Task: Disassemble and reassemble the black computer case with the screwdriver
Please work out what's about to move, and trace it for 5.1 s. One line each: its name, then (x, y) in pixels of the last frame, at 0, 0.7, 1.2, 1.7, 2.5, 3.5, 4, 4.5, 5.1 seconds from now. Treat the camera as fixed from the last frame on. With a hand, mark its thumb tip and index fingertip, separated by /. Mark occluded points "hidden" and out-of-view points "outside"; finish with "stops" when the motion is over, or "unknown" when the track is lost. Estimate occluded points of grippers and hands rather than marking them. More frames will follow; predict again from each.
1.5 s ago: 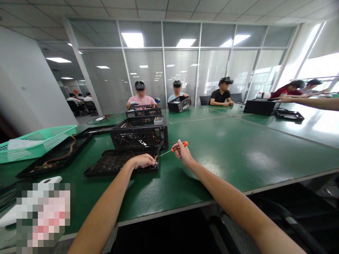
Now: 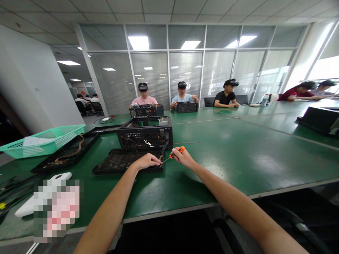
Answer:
orange-handled screwdriver: (173, 155) (172, 154) (171, 154) (161, 148) (162, 149) (165, 149) (164, 149) stops
right hand: (173, 149)/(172, 156) (170, 150)/(171, 156) (169, 148)/(170, 155) (157, 144)/(161, 147) (165, 143)/(162, 138) (168, 141)/(168, 139) (167, 142)/(165, 139) (166, 141)/(164, 139) (164, 144)/(164, 141)

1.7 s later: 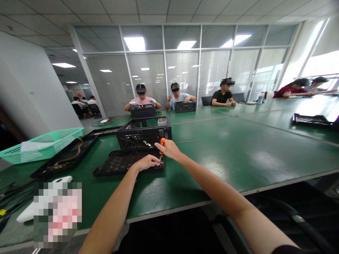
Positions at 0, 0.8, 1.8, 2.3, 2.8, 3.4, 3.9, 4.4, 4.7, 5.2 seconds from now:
right hand: (157, 145)/(162, 148) (165, 144)/(161, 138) (168, 141)/(168, 140) (167, 142)/(165, 139) (166, 142)/(164, 139) (164, 144)/(164, 142) (164, 144)/(165, 140) (165, 143)/(163, 140) stops

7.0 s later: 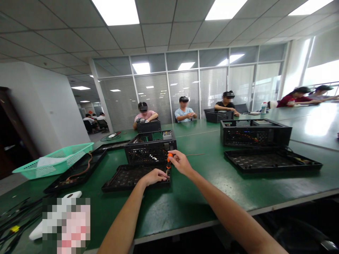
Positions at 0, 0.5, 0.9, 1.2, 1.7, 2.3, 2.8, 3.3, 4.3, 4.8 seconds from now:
orange-handled screwdriver: (168, 164) (169, 162) (169, 163) (170, 163) (170, 162) (169, 163) (168, 163) (169, 163) (175, 161) (175, 162)

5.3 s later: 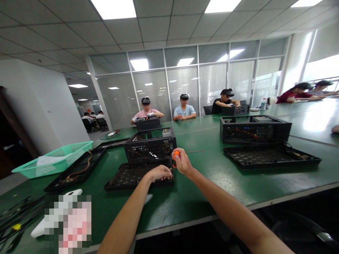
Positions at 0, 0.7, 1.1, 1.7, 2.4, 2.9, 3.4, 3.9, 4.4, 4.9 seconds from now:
orange-handled screwdriver: (175, 159) (172, 194) (171, 165) (166, 139) (210, 117) (224, 120) (171, 134) (130, 146) (190, 150) (185, 156)
black computer case: (150, 145) (150, 145) (154, 132) (154, 122) (151, 126) stops
black case front panel: (139, 176) (143, 172) (149, 154) (153, 137) (155, 135) (155, 135) (155, 135) (155, 135) hidden hidden
black computer case: (255, 131) (255, 131) (255, 131) (255, 131) (258, 131) (258, 133) (203, 144) (159, 152) (155, 147) (155, 147)
black case front panel: (271, 157) (271, 157) (271, 157) (271, 157) (271, 157) (257, 156) (196, 173) (153, 200) (146, 180) (144, 178)
left hand: (173, 175)/(171, 177) (139, 187)/(142, 191) (147, 166)/(151, 168) (154, 145)/(156, 145) (205, 149)/(207, 152) (244, 161)/(247, 160) (169, 172)/(169, 177) (167, 193)/(169, 196) (151, 176)/(152, 180) (174, 181)/(173, 179)
right hand: (174, 156)/(174, 151) (163, 180)/(165, 180) (165, 159)/(166, 160) (165, 137)/(165, 137) (208, 117)/(210, 116) (220, 120)/(224, 123) (169, 135)/(172, 137) (127, 149)/(134, 146) (186, 151)/(186, 149) (191, 148)/(187, 152)

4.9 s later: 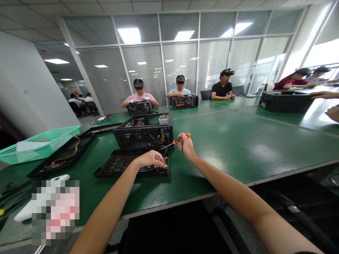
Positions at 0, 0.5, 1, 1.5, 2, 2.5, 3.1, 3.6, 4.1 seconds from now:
orange-handled screwdriver: (176, 142) (173, 144) (173, 144) (174, 146) (175, 148) (173, 151) (173, 152) stops
right hand: (183, 134)/(179, 138) (179, 135)/(176, 140) (179, 135)/(176, 141) (180, 135)/(176, 141) (178, 137)/(176, 143) (172, 144)/(173, 149) (171, 145)/(172, 149) (171, 145)/(172, 150) (168, 147)/(171, 151)

